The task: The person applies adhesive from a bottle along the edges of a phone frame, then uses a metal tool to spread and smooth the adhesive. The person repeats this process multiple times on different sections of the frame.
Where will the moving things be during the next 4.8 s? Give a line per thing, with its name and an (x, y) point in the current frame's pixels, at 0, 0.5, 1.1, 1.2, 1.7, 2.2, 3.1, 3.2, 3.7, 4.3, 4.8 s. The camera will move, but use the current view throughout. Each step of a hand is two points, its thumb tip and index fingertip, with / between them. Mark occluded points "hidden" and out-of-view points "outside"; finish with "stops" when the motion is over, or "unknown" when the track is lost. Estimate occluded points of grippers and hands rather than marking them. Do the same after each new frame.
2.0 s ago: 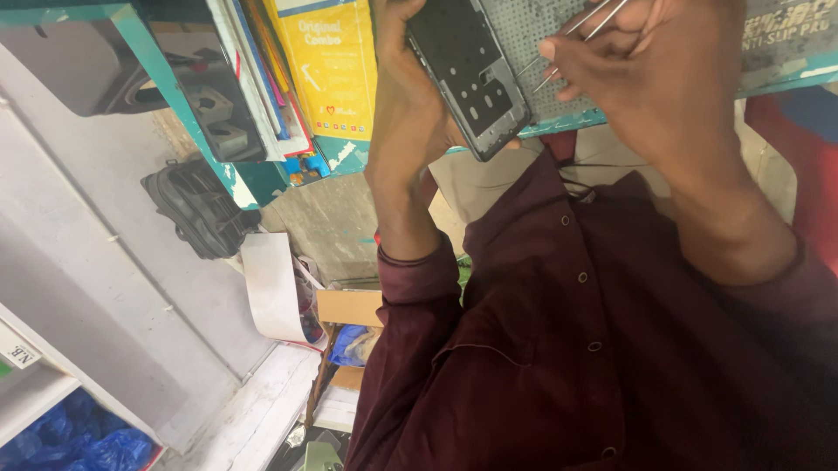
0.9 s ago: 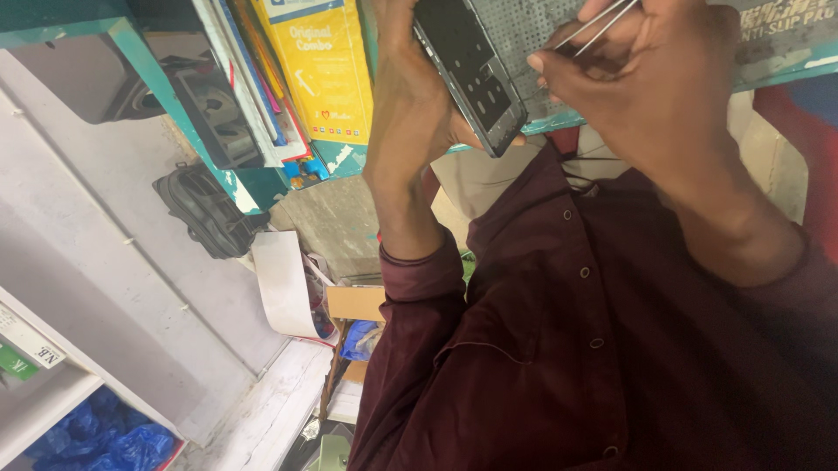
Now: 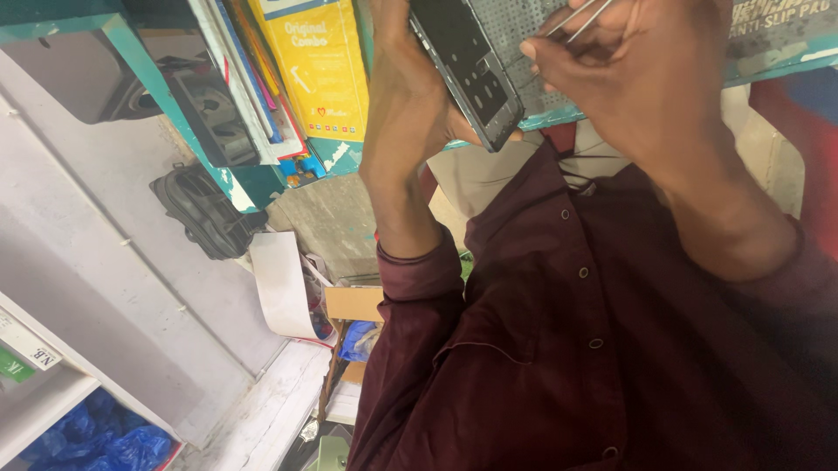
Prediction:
metal tweezers: (580, 17) (591, 28) (604, 32) (601, 31) (608, 31) (608, 30) (615, 38) (621, 45) (619, 45) (605, 32) (606, 25)
left hand: (513, 124)/outside (519, 140)/outside (524, 133)/outside (530, 131)/outside (530, 130)/outside (528, 133)/outside (527, 133)/outside (521, 136)/outside (525, 133)/outside stops
right hand: (538, 46)/(561, 35) (545, 54)/(579, 30) (551, 64)/(591, 33) (550, 60)/(584, 37) (559, 63)/(597, 36) (557, 60)/(594, 42) (563, 69)/(600, 51) (561, 82)/(604, 59) (565, 81)/(607, 55) (558, 64)/(594, 38) (555, 58)/(589, 39)

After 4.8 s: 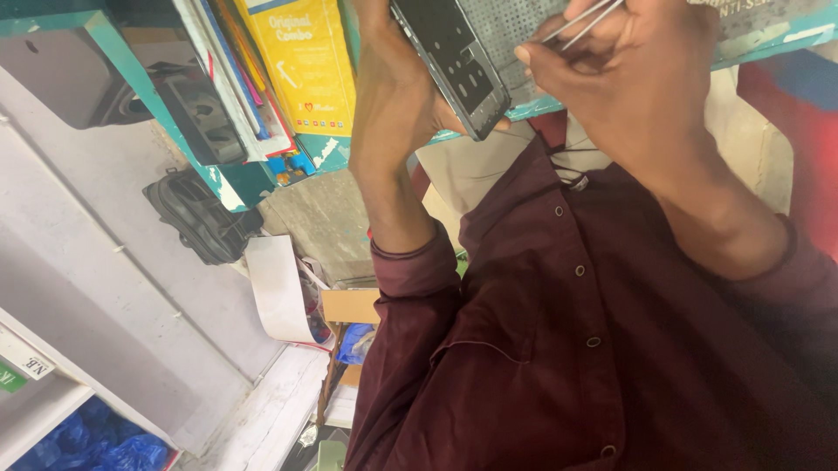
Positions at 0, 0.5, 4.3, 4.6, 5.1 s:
black and silver phone frame: (449, 56) (452, 58) (369, 261) (373, 289) (372, 312)
metal tweezers: (585, 20) (591, 30) hidden (325, 70) (325, 70)
green and black toothbrush: hidden hidden hidden outside (489, 208)
left hand: (509, 125)/outside (486, 92)/outside (456, 338)/(302, 254) (464, 357)/(301, 296) (405, 357)/(299, 269)
right hand: (537, 54)/(569, 33) (543, 65)/(586, 32) unknown

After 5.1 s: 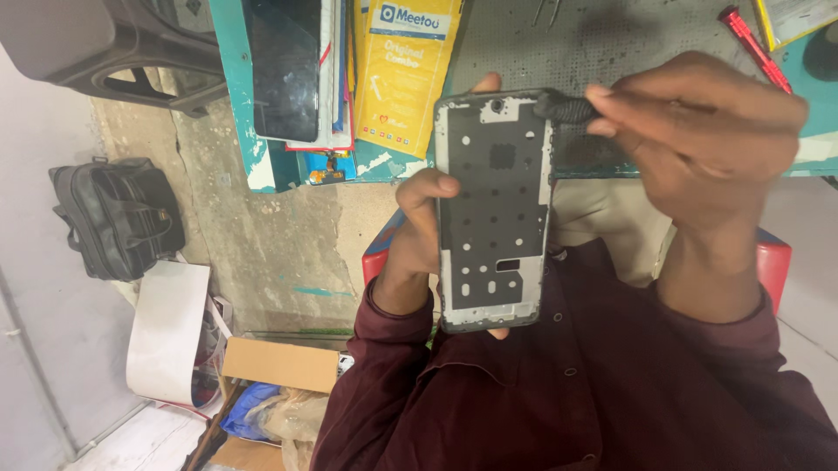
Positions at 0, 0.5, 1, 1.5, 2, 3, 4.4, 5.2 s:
black and silver phone frame: (494, 209) (498, 199) (473, 177) (488, 159) (495, 140) (449, 144) (445, 168) (424, 175)
green and black toothbrush: (642, 118) (638, 196) (603, 226) (620, 167) (618, 158) (619, 214) (633, 253) (624, 255)
left hand: (486, 276)/(461, 145) (497, 281)/(457, 165) (514, 250)/(439, 148) (521, 259)/(454, 133) (517, 252)/(466, 128) (490, 173)/(390, 121) (411, 197)/(435, 178) (447, 188)/(376, 179)
right hand: (597, 105)/(603, 95) (593, 163)/(591, 149) (556, 226)/(551, 215) (589, 167)/(575, 164) (602, 167)/(586, 160) (581, 208)/(594, 200) (558, 244)/(569, 232) (580, 238)/(589, 227)

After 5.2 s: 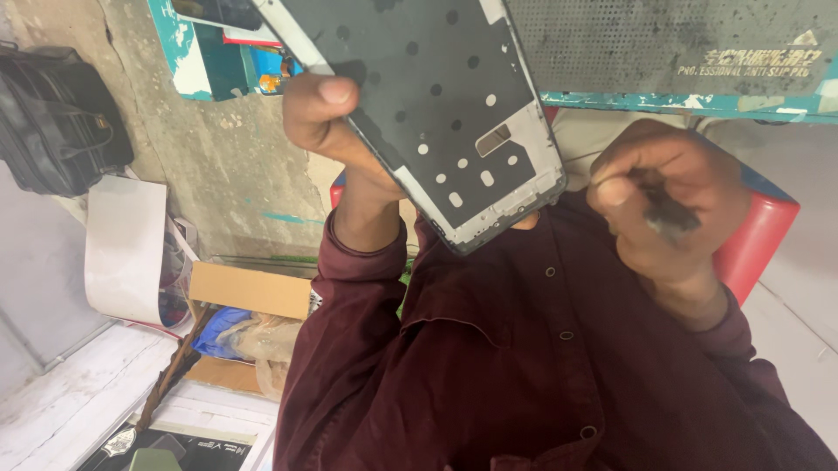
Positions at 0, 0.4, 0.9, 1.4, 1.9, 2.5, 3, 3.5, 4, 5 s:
black and silver phone frame: (416, 86) (414, 68) (385, 46) (377, 44) (386, 58) (391, 62) (405, 63) (405, 65) stops
green and black toothbrush: (653, 204) (678, 196) (697, 168) (697, 136) (698, 119) (694, 105) (693, 109) (705, 114) (705, 121) (691, 118)
left hand: (445, 108)/(352, 88) (439, 76)/(340, 57) (428, 57)/(324, 39) (423, 56)/(324, 45) (430, 80)/(338, 63) (443, 83)/(351, 73) (486, 129)/(367, 69) (464, 107)/(369, 71) (457, 98)/(368, 68) (459, 107)/(373, 74)
right hand: (603, 181)/(614, 169) (640, 167)/(636, 171) (673, 130)/(644, 149) (665, 105)/(653, 112) (694, 88)/(668, 112) (683, 78)/(667, 43) (731, 80)/(673, 69) (747, 97)/(716, 112) (750, 75)/(732, 127) (788, 116)/(685, 92)

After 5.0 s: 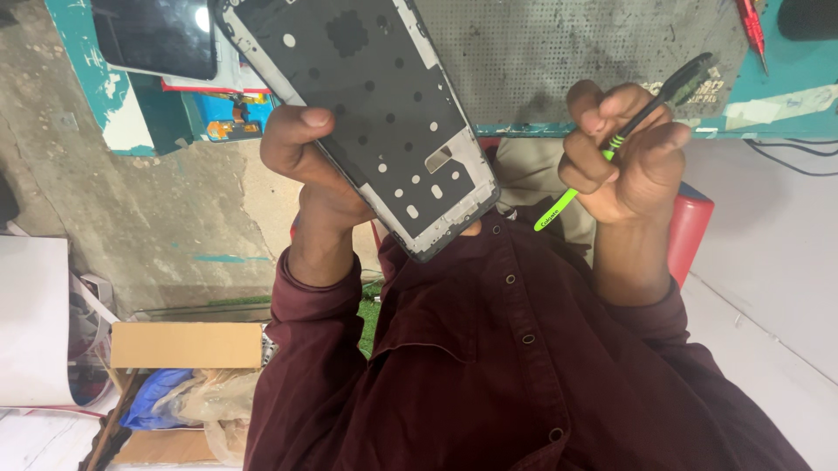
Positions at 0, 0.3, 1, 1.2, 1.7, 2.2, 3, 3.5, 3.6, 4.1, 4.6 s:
black and silver phone frame: (360, 105) (358, 107) (437, 126) (451, 144) (479, 170) (494, 179) (428, 164) (417, 139) (420, 140) (427, 153) (436, 146)
green and black toothbrush: (619, 140) (617, 146) (599, 140) (608, 151) (627, 130) (638, 127) (647, 129) (635, 135) (644, 147) (621, 174) (621, 165)
left hand: (416, 137)/(330, 110) (412, 129)/(328, 115) (481, 185)/(410, 133) (499, 218)/(420, 154) (504, 260)/(454, 197) (503, 262)/(471, 205) (287, 212)/(406, 69) (311, 154)/(418, 65) (319, 151)/(421, 66) (345, 140)/(407, 68) (363, 117)/(399, 72)
right hand: (694, 137)/(612, 118) (723, 136)/(609, 138) (563, 135)/(557, 109) (572, 137)/(559, 114) (558, 110)/(561, 90) (551, 109)/(567, 113) (572, 92)/(597, 77) (555, 109)/(576, 100) (554, 118)/(580, 91) (525, 136)/(556, 111) (536, 110)/(564, 92)

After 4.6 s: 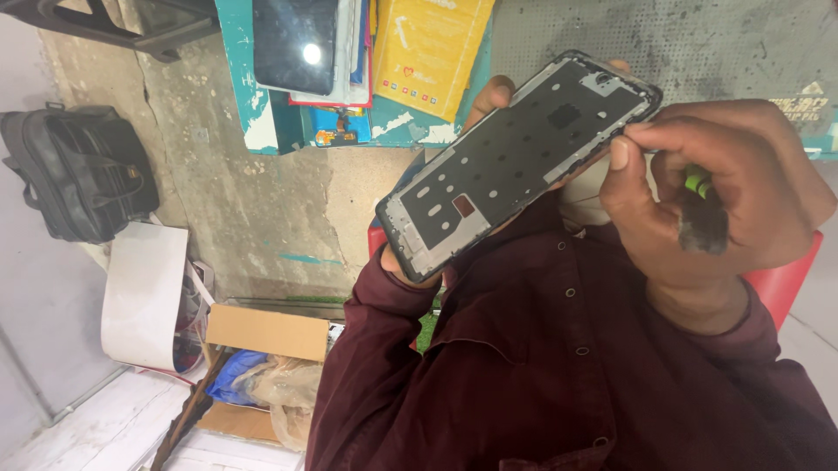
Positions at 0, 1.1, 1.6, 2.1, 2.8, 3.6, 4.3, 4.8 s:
black and silver phone frame: (516, 167) (495, 169) (472, 179) (469, 180) (492, 201) (528, 179) (559, 72) (590, 55)
green and black toothbrush: (699, 194) (772, 173) (794, 162) (795, 161) (782, 176) (781, 173) (778, 168) (768, 165)
left hand: (453, 140)/(489, 103) (485, 135)/(504, 123) (502, 209)/(513, 159) (517, 224)/(517, 141) (545, 240)/(530, 111) (556, 284)/(522, 114) (515, 103)/(530, 28) (627, 196)/(668, 127)
right hand: (615, 139)/(644, 124) (789, 119)/(743, 157) (725, 128)/(746, 122) (831, 124)/(752, 142) (825, 151)/(778, 178) (771, 178)/(758, 164) outside/(748, 168) (796, 188)/(722, 162)

